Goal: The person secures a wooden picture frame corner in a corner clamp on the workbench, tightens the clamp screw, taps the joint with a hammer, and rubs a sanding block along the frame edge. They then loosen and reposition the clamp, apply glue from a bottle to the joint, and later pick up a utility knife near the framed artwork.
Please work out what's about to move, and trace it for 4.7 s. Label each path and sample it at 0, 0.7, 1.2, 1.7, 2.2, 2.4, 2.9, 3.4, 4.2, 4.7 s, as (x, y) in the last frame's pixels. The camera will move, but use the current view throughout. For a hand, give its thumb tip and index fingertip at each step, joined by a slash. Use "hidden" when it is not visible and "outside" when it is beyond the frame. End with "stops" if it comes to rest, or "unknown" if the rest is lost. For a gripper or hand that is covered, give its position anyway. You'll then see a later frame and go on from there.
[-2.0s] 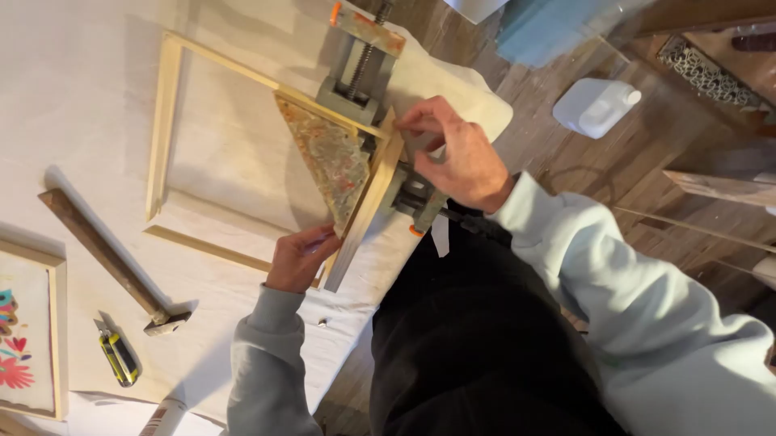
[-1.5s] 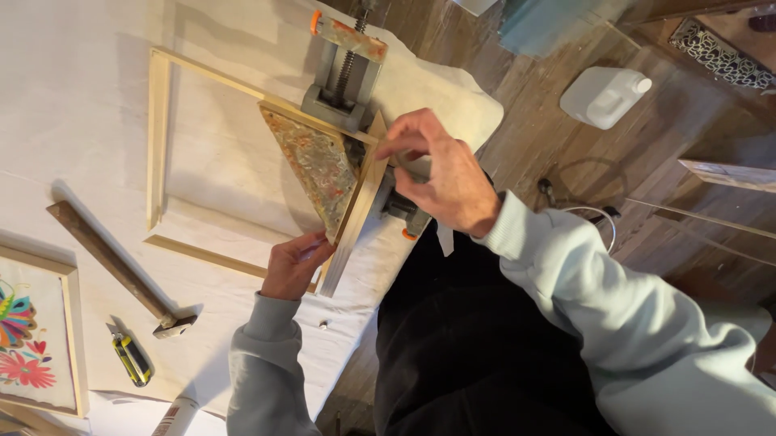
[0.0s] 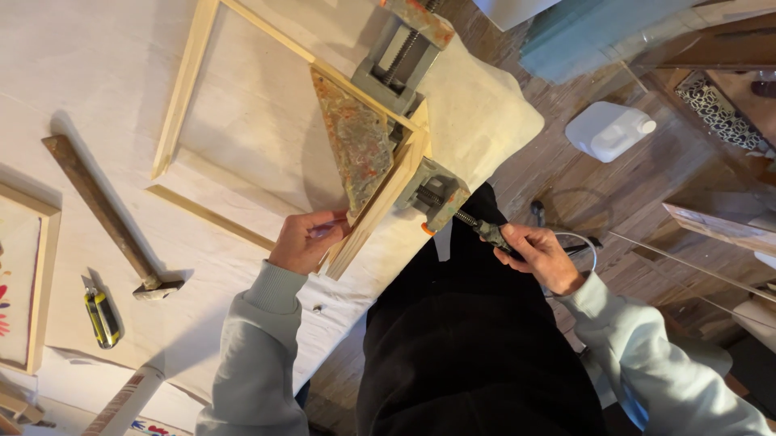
light wooden picture frame: (279, 143) (281, 143) (279, 139) (282, 134) (282, 134) (282, 134) (282, 134) (282, 134) (280, 116) (282, 116)
mitred wooden strip: (381, 200) (380, 206) (379, 203) (372, 197) (408, 171) (411, 174) (418, 169) (415, 172) (393, 178) (394, 180)
left hand: (340, 230)/(348, 212) (338, 235)/(344, 216) (345, 227)/(346, 209) (326, 200)/(329, 189) (436, 169)/(425, 121) (439, 160)/(426, 129) (429, 166)/(429, 126) (429, 160)/(434, 116) (351, 218)/(352, 197) (354, 219)/(357, 203)
right hand: (510, 232)/(492, 238) (497, 205)/(502, 207) (435, 116)/(464, 123) (650, 271)/(660, 263) (546, 285)/(545, 271) (563, 263)/(564, 254) (506, 228)/(499, 226) (513, 246)/(511, 232) (419, 168)/(445, 112) (416, 164)/(446, 111)

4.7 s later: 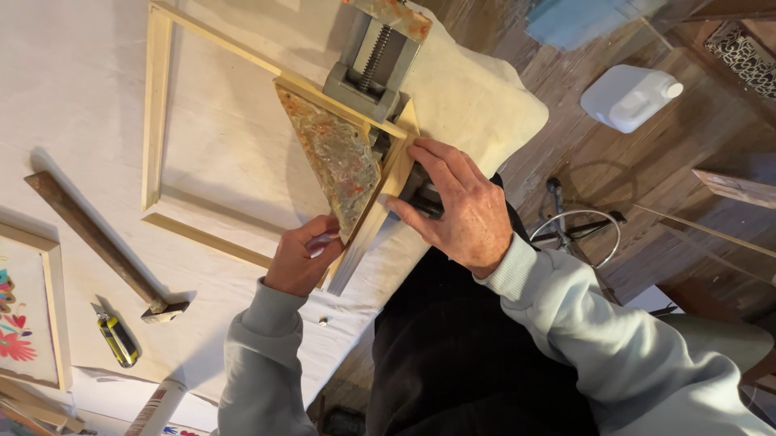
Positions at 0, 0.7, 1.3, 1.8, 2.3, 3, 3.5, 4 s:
black clamp screw handle: hidden hidden hidden hidden (512, 232) (514, 247) (520, 257) (523, 255)
mitred wooden strip: (377, 206) (376, 210) (376, 210) (379, 213) (382, 211) (381, 218) (389, 216) (388, 221)
right hand: (391, 202)/(416, 148) (387, 204)/(410, 150) (384, 203)/(406, 150) (409, 172)/(417, 130) (450, 166)/(448, 139) (522, 262)/(524, 235) (538, 249)/(516, 253) (534, 243)/(517, 261)

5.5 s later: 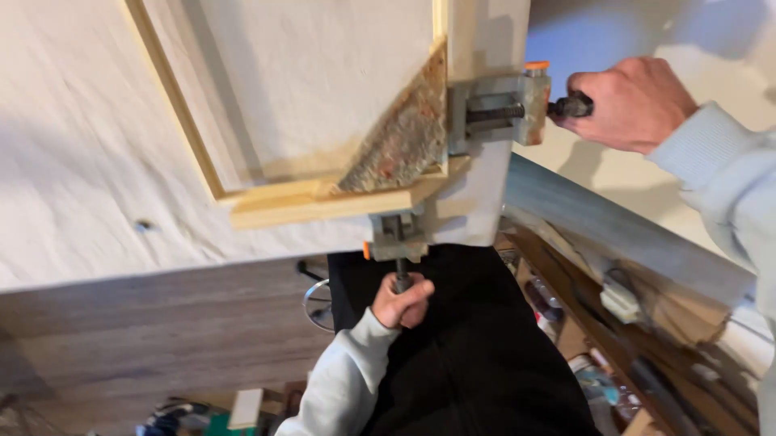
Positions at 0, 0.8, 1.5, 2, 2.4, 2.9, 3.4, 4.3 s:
black clamp screw handle: (401, 282) (416, 271) hidden hidden hidden hidden hidden hidden
black clamp screw handle: (574, 107) (612, 118) (615, 185) stops
left hand: (432, 290)/(418, 305) (426, 257)/(420, 271) (422, 217)/(416, 187) (425, 211)/(422, 186) (417, 206)/(415, 175) (461, 189)/(459, 147) (458, 204)/(452, 185) (457, 208)/(459, 171)
right hand: (560, 124)/(581, 106) (593, 127)/(604, 119) (439, 177)/(461, 187) (440, 177)/(469, 185) (479, 165)/(508, 183) (514, 220)/(523, 218) (471, 146)/(494, 158) (487, 162)/(512, 172)

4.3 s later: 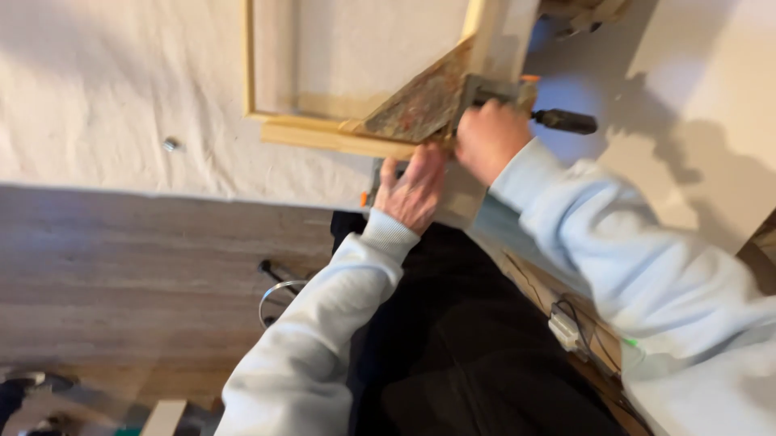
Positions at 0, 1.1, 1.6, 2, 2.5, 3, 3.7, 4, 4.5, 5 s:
black clamp screw handle: hidden (406, 240) (400, 256) (376, 245) stops
black clamp screw handle: (566, 121) (604, 87) (549, 132) (344, 42) stops
small stack of metal V-nails: (171, 144) (171, 144) (171, 144) (171, 144) (237, 189) (227, 216) (210, 219) (214, 219) (101, 185) outside
single metal V-nail: hidden hidden hidden hidden hidden hidden hidden (242, 222) (258, 147) (241, 160)
left hand: (431, 187)/(435, 156) (417, 244)/(390, 235) (412, 249)/(405, 257) (208, 205)/(204, 181) (242, 196)/(239, 186) (242, 223)/(255, 209) (242, 222)/(257, 215) (252, 222)/(270, 214) (173, 145)/(169, 138) (165, 166)/(127, 149)
right hand: (457, 150)/(474, 159) (555, 122)/(577, 104) (555, 141)/(566, 135) (563, 107)/(576, 88) (269, 203)/(245, 182) (237, 216)/(210, 203) (241, 221)/(230, 204) (250, 225)/(245, 206) (266, 148)/(263, 146) (255, 156)/(247, 163)

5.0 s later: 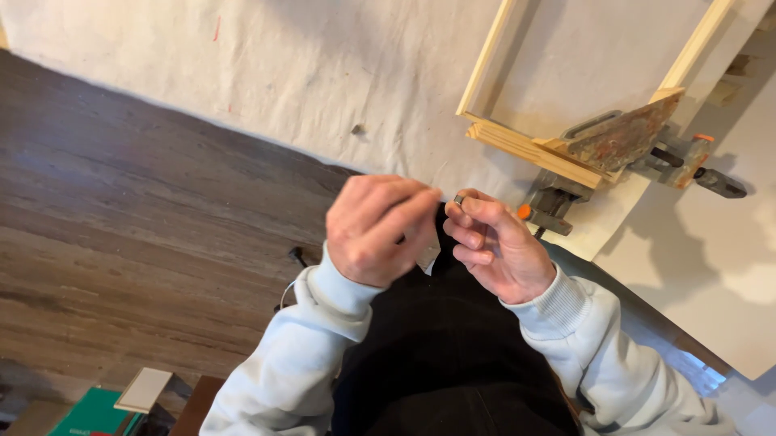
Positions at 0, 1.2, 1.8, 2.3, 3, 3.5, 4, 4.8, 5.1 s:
wooden-handled hammer: hidden hidden hidden hidden hidden hidden (638, 35) (691, 211) (673, 206)
single metal V-nail: (460, 200) (426, 228) (407, 243) (395, 241) (388, 241) (449, 241) (500, 241) (614, 242) hidden
left hand: (425, 198)/(429, 184) (336, 240)/(333, 246) (400, 249)/(391, 238) (386, 239)/(373, 241) (374, 251)/(374, 235) (388, 268)/(386, 261) (504, 246)/(504, 239) (600, 249)/(613, 242) (598, 239)/(604, 232)
right hand: (476, 202)/(465, 205) (439, 223)/(439, 230) (425, 233)/(421, 246) (412, 240)/(413, 244) (404, 243)/(401, 240) (442, 18)/outside (606, 121)/(625, 113) (620, 247)/(646, 252) (623, 241)/(645, 242)

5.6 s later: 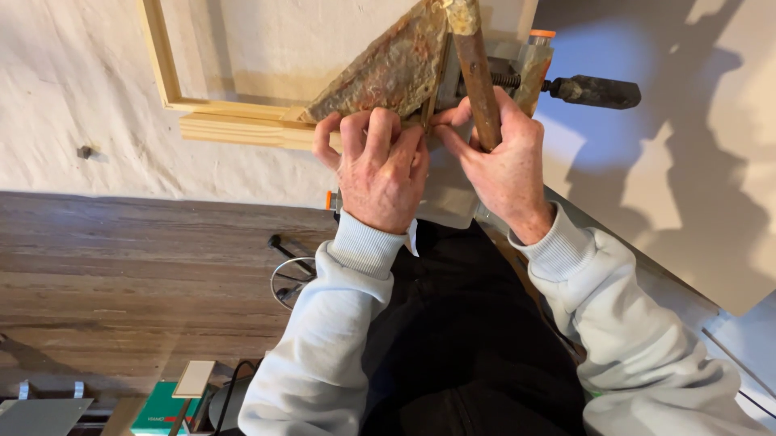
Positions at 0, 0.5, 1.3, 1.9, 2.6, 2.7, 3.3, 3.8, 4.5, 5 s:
wooden-handled hammer: (475, 67) (467, 70) (517, 187) (478, 188) (473, 190) (472, 189) (543, 238) (536, 219) (576, 215) (488, 194)
left hand: (421, 145)/(416, 135) (414, 143)/(412, 132) (411, 138)/(409, 127) (409, 135)/(407, 123) (405, 135)/(403, 127) (404, 135)/(402, 128) (427, 163)/(402, 98) (416, 156)/(389, 90) (407, 147)/(387, 79) (410, 143)/(390, 78)
right hand: (441, 130)/(458, 119) (432, 126)/(451, 111) (519, 230)/(527, 188) (491, 238)/(491, 192) (484, 240)/(488, 196) (483, 239)/(487, 195) (543, 295)/(551, 269) (523, 288)/(529, 276) (522, 280)/(530, 271) (510, 265)/(519, 258)

